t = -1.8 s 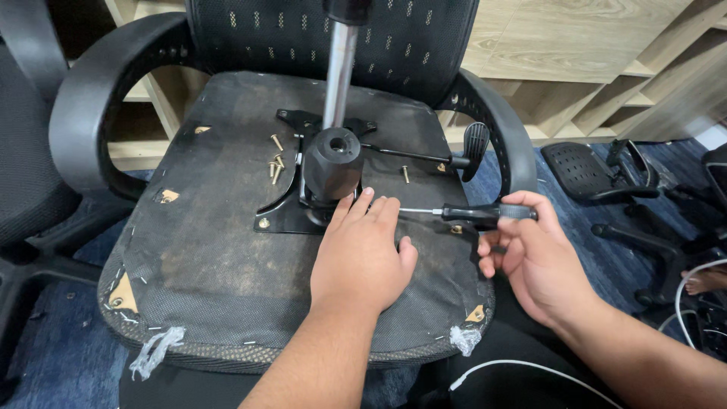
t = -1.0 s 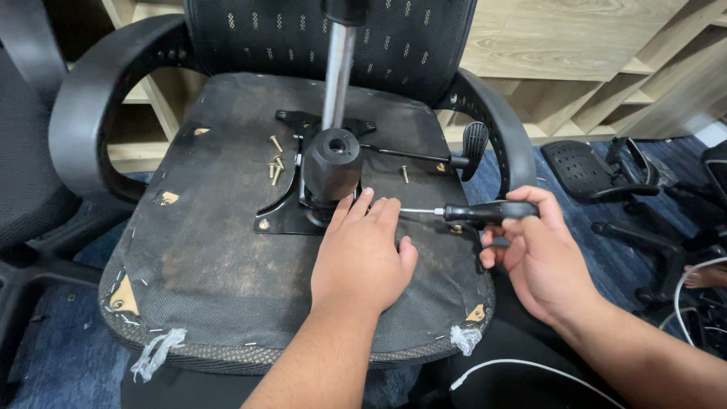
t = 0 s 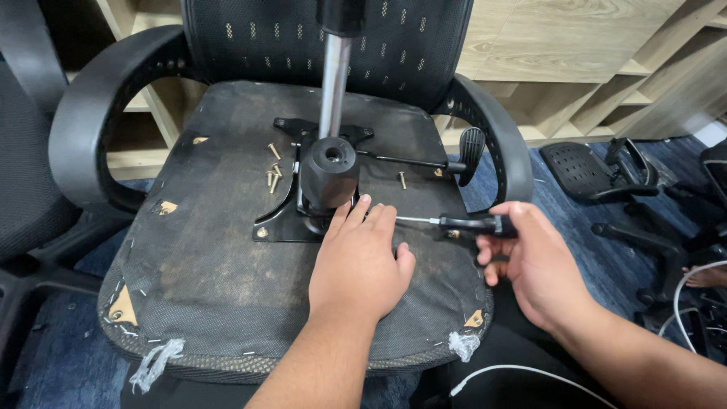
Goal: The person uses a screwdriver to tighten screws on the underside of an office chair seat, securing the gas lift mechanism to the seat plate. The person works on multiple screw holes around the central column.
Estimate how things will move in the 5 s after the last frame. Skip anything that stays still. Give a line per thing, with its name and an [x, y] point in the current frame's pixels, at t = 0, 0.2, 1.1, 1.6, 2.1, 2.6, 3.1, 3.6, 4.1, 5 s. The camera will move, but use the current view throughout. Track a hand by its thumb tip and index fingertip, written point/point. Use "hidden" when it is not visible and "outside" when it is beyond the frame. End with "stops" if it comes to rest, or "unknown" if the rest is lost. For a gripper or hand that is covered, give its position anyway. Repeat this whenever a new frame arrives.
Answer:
right hand: [519, 212]/[495, 217] [510, 215]/[502, 206] [507, 213]/[504, 202] [510, 228]/[509, 206] [511, 233]/[509, 214] [515, 205]/[490, 212] [498, 204]/[482, 208] [503, 218]/[499, 207] [516, 224]/[511, 207] [517, 216]/[499, 216]

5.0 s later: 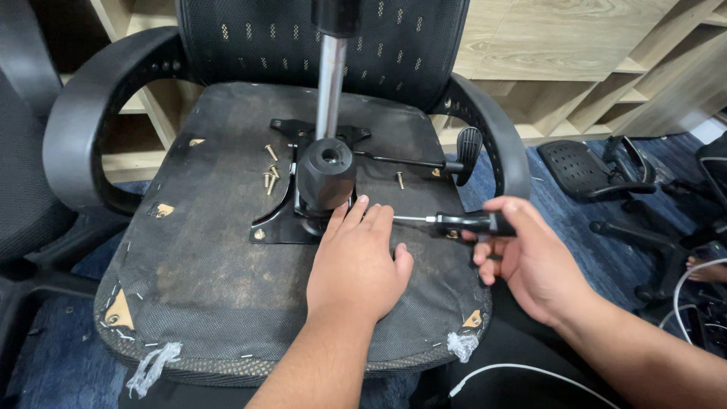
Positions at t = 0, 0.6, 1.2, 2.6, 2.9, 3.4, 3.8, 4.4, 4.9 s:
right hand: [514, 215]/[496, 215] [504, 217]/[496, 210] [510, 226]/[499, 215] [495, 205]/[483, 208] [504, 210]/[488, 207] [495, 213]/[491, 207] [499, 208]/[476, 210] [507, 225]/[499, 204] [510, 217]/[495, 212]

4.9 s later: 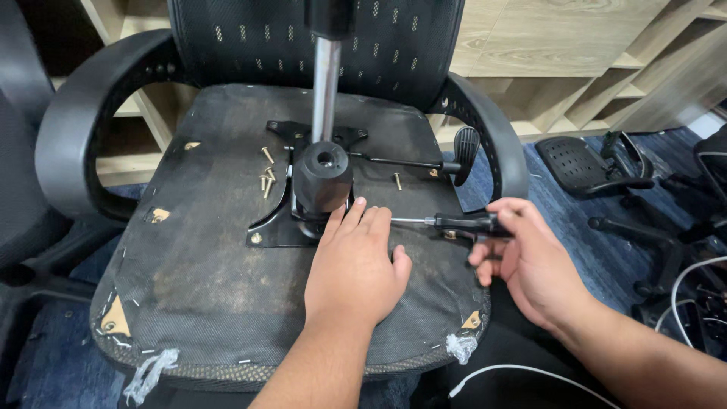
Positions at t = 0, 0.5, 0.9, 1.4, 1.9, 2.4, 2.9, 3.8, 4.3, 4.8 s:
right hand: [510, 219]/[495, 214] [502, 209]/[477, 218] [512, 210]/[490, 212] [497, 213]/[479, 218] [496, 216]/[486, 216] [509, 232]/[508, 215] [502, 234]/[507, 213] [517, 215]/[496, 212] [499, 210]/[485, 215] [504, 216]/[496, 207]

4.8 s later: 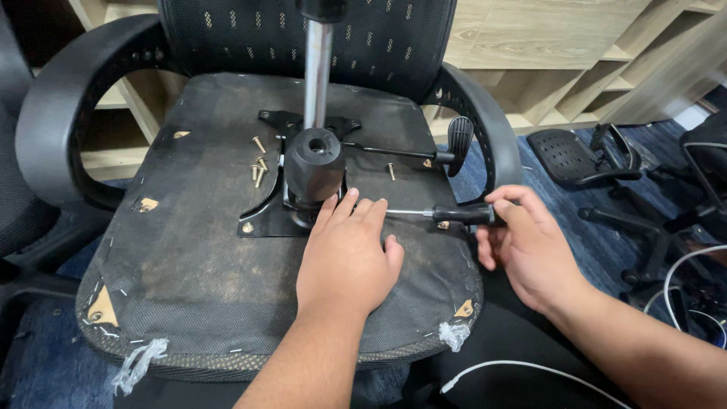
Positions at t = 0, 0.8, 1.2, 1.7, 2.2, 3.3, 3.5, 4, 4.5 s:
right hand: [499, 205]/[490, 196] [495, 200]/[481, 199] [496, 204]/[484, 205] [503, 221]/[496, 206] [497, 198]/[476, 200] [515, 200]/[494, 201] [499, 209]/[494, 197] [500, 224]/[499, 201] [491, 220]/[491, 202]

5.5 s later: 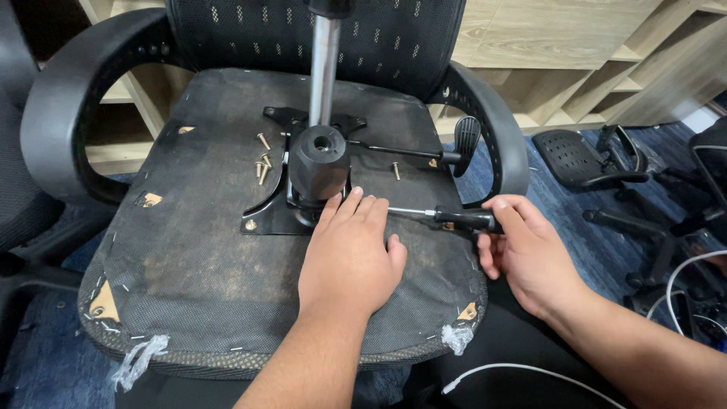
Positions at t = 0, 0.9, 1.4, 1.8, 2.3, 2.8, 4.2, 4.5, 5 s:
right hand: [494, 198]/[482, 208] [505, 207]/[497, 197] [508, 215]/[507, 196] [506, 223]/[504, 200] [511, 197]/[491, 197] [496, 200]/[484, 198] [513, 198]/[490, 202] [512, 212]/[508, 205] [501, 193]/[481, 206]

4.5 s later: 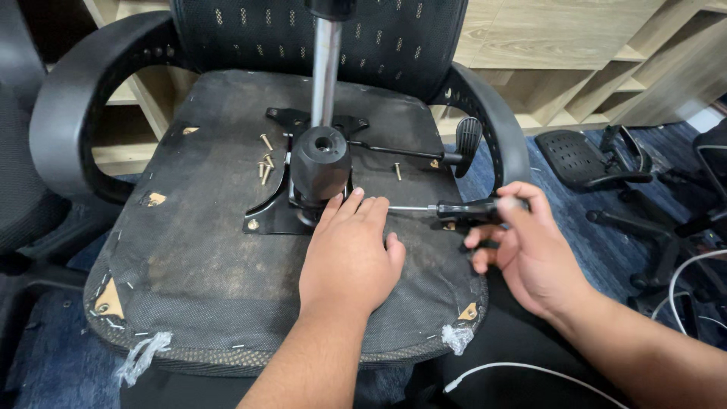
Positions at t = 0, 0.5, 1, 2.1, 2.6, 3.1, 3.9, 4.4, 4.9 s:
left hand: [389, 236]/[379, 198] [391, 236]/[379, 205] [391, 236]/[379, 202] [391, 234]/[378, 200] [389, 236]/[375, 201] [391, 237]/[376, 204] [388, 234]/[374, 207] [389, 236]/[373, 212] [388, 236]/[374, 201]
right hand: [512, 211]/[508, 204] [501, 192]/[481, 205] [504, 206]/[497, 197] [495, 198]/[484, 195] [503, 218]/[502, 194] [511, 216]/[508, 193] [508, 203]/[494, 201] [496, 197]/[483, 198] [500, 211]/[493, 198]

